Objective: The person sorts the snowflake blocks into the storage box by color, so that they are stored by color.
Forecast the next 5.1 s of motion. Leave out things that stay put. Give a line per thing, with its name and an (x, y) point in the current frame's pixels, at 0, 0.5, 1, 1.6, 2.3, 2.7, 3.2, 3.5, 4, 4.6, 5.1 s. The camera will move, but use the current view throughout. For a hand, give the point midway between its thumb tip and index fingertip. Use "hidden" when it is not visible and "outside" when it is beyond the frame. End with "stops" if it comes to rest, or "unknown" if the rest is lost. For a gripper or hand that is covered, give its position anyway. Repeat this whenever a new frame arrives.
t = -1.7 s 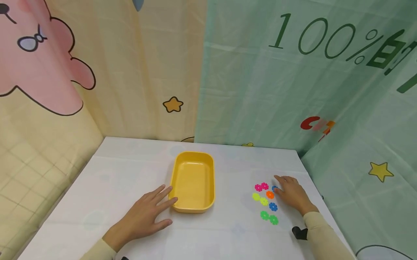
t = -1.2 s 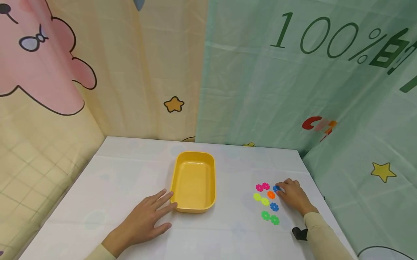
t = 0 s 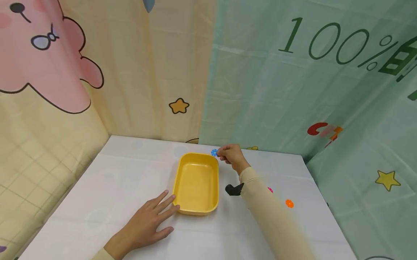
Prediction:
blue snowflake block: (214, 153) (194, 165) (189, 169) stops
right hand: (216, 153) (196, 165) (190, 169) (191, 169) (241, 161) (273, 185) (278, 205) (277, 208) (276, 207) (277, 211) (276, 213)

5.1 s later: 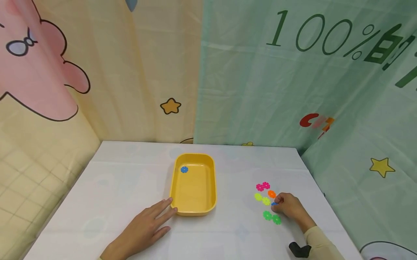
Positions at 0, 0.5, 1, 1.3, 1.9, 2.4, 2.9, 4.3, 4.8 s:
blue snowflake block: (274, 204) (275, 203) (275, 207) (275, 205) (252, 162) (223, 152) (203, 156) (192, 171) (192, 170)
right hand: (274, 207) (275, 206) (277, 206) (276, 202) (255, 162) (225, 153) (203, 157) (195, 169) (191, 167)

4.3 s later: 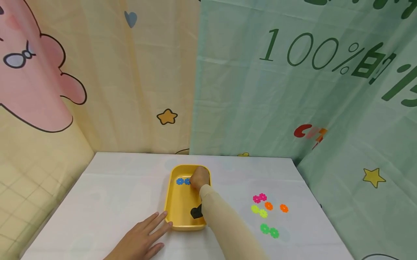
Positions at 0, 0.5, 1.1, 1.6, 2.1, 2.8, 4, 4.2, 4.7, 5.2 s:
orange snowflake block: (284, 208) (284, 208) (284, 208) (284, 208) (284, 208) (284, 208) (283, 205) (284, 205) (284, 206) (276, 194)
right hand: (192, 180) (187, 177) (207, 166) (232, 167) (253, 175) (278, 193) (285, 208) (285, 210) (286, 207) (279, 194)

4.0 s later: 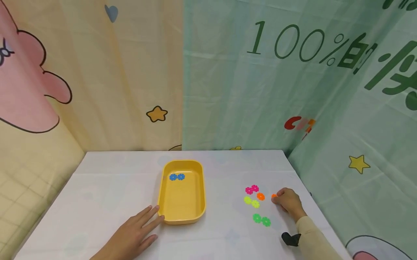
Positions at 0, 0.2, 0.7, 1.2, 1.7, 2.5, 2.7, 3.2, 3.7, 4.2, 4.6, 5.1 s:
orange snowflake block: (274, 196) (275, 196) (275, 198) (267, 186) (255, 175) (226, 167) (222, 167) (211, 165) (199, 165) (191, 168) (183, 172) (173, 181)
left hand: (158, 230) (158, 231) (159, 231) (159, 230) (158, 231) (160, 233) (161, 234) (164, 241) (163, 238) stops
right hand: (276, 200) (276, 201) (278, 199) (270, 187) (258, 175) (228, 166) (223, 166) (212, 164) (200, 165) (192, 167) (183, 172) (174, 181)

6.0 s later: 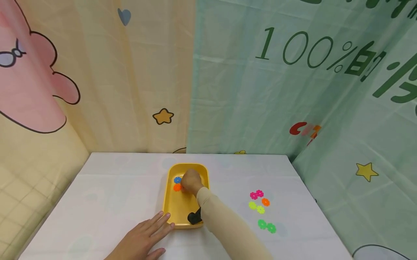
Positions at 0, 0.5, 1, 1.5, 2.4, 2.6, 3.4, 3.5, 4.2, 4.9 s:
orange snowflake block: (266, 202) (266, 202) (266, 202) (266, 202) (267, 203) (266, 203) (265, 203) (266, 203) (265, 196) (254, 174)
right hand: (182, 187) (184, 175) (226, 166) (259, 182) (266, 200) (265, 202) (266, 204) (266, 204) (266, 194) (256, 173)

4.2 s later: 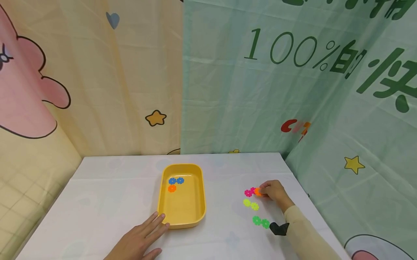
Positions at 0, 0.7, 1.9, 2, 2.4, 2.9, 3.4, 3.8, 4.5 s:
orange snowflake block: (258, 192) (247, 171) (215, 157) (213, 157) (203, 159) (189, 170) (181, 182) (179, 187) (179, 187)
right hand: (260, 191) (248, 170) (216, 156) (214, 155) (203, 158) (190, 169) (180, 182) (184, 186) (184, 185)

